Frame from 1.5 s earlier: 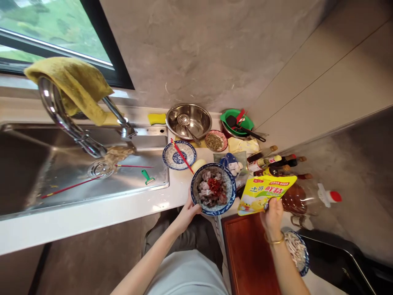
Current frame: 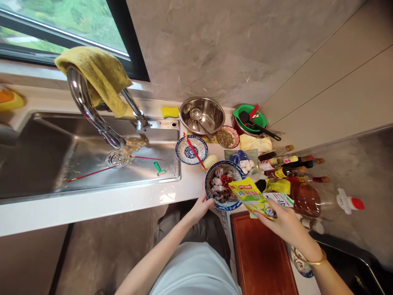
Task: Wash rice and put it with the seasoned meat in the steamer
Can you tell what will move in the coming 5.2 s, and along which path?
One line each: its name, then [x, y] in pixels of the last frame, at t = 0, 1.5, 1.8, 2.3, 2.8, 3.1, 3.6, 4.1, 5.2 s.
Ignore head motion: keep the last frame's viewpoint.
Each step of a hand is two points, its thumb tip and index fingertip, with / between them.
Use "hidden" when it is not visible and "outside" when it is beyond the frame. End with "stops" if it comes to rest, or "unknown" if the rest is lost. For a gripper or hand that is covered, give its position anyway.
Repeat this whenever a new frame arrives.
blue patterned bowl of seasoned meat: [224, 184] [219, 183] [225, 185] [236, 194] [233, 194] [231, 193] [233, 192] [231, 191] [228, 187]
yellow seasoning packet: [252, 198] [307, 216] [315, 229] [309, 232] stops
white seasoning packet: [279, 199] [279, 199] [279, 199] [279, 199] [267, 201] [289, 213] [293, 207] [280, 212] [260, 210]
left hand: [215, 202]/[212, 179] [209, 201]/[208, 185] [217, 203]/[213, 186] [227, 209]/[223, 192] [223, 212]/[221, 193] [221, 211]/[219, 191] [222, 211]/[221, 190] [218, 210]/[220, 191] [215, 206]/[214, 183]
right hand: [260, 211]/[259, 201] [269, 210]/[276, 203] [292, 228]/[290, 222] [276, 208]/[285, 219] [272, 201]/[273, 202] [277, 214]/[281, 216] [297, 225]/[297, 225] [295, 231]/[292, 226] [284, 227]/[278, 222]

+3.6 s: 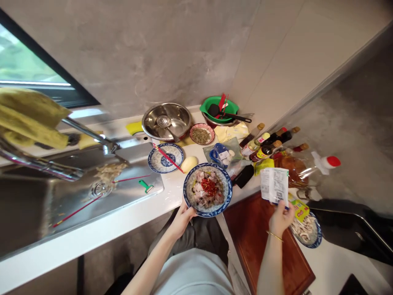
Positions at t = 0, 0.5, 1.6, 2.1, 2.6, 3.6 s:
blue patterned bowl of seasoned meat: [208, 189] [204, 189] [199, 186] [200, 185] [195, 187] [197, 187]
white seasoning packet: [274, 185] [248, 196] [230, 200] [236, 190] [233, 187] [229, 181]
left hand: [197, 211]/[196, 191] [193, 212]/[194, 192] [188, 210]/[187, 186] [188, 210]/[189, 188] [185, 210]/[185, 190] [185, 212]/[184, 192]
right hand: [283, 202]/[285, 202] [268, 210]/[264, 207] [257, 209]/[250, 207] [257, 205]/[253, 201] [255, 200]/[252, 196] [254, 193]/[249, 190]

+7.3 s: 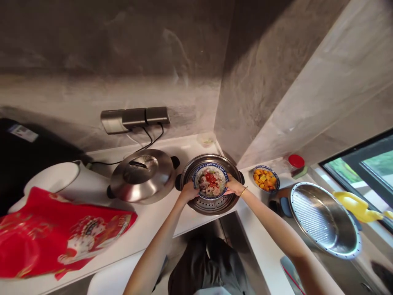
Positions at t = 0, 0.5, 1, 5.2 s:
perforated steel steamer basket: [321, 220] [315, 214] [297, 210] hidden
left hand: [198, 190]/[198, 185] [198, 183]/[195, 182] [298, 200]/[278, 187] unknown
right hand: [221, 185]/[221, 175] [297, 209]/[296, 201] [344, 239]/[341, 230] outside

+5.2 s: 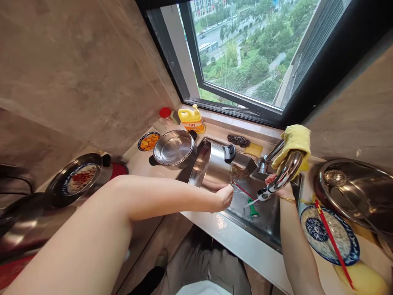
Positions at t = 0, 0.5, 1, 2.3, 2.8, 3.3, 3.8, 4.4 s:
perforated steel steamer basket: hidden hidden [199, 178] [178, 169] [95, 224] [35, 283] [33, 278] [19, 277]
red rice bag: [15, 269] [15, 269] [15, 269] [15, 269] [15, 269] [15, 269] outside outside

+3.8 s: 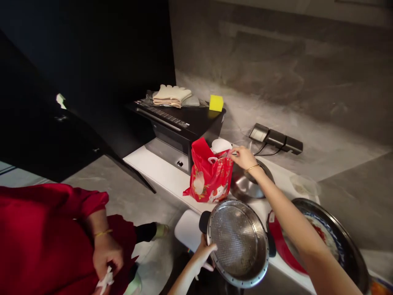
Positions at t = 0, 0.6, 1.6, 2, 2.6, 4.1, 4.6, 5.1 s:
perforated steel steamer basket: [237, 242] [240, 232] stops
left hand: [216, 248]/[215, 232] [219, 232]/[213, 236] [192, 170]/[191, 172] [190, 171]/[186, 176] [194, 169]/[191, 171] [201, 171]/[199, 174] stops
right hand: [232, 154]/[231, 154] [229, 170]/[227, 173] [225, 166]/[226, 168] unknown

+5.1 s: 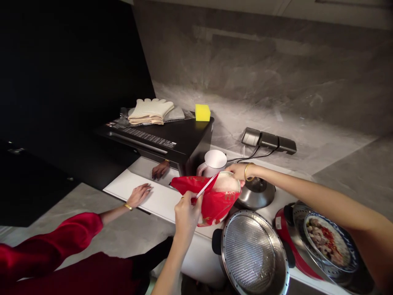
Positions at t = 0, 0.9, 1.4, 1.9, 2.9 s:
small pale green rice bowl: [227, 183] [227, 177] [229, 174] [233, 169] [266, 239]
left hand: [198, 195]/[197, 199] [201, 188]/[199, 193] stops
right hand: [235, 180]/[225, 181] [237, 176]/[227, 175] [238, 168]/[226, 167] [241, 169]/[232, 163] [271, 255]/[271, 249]

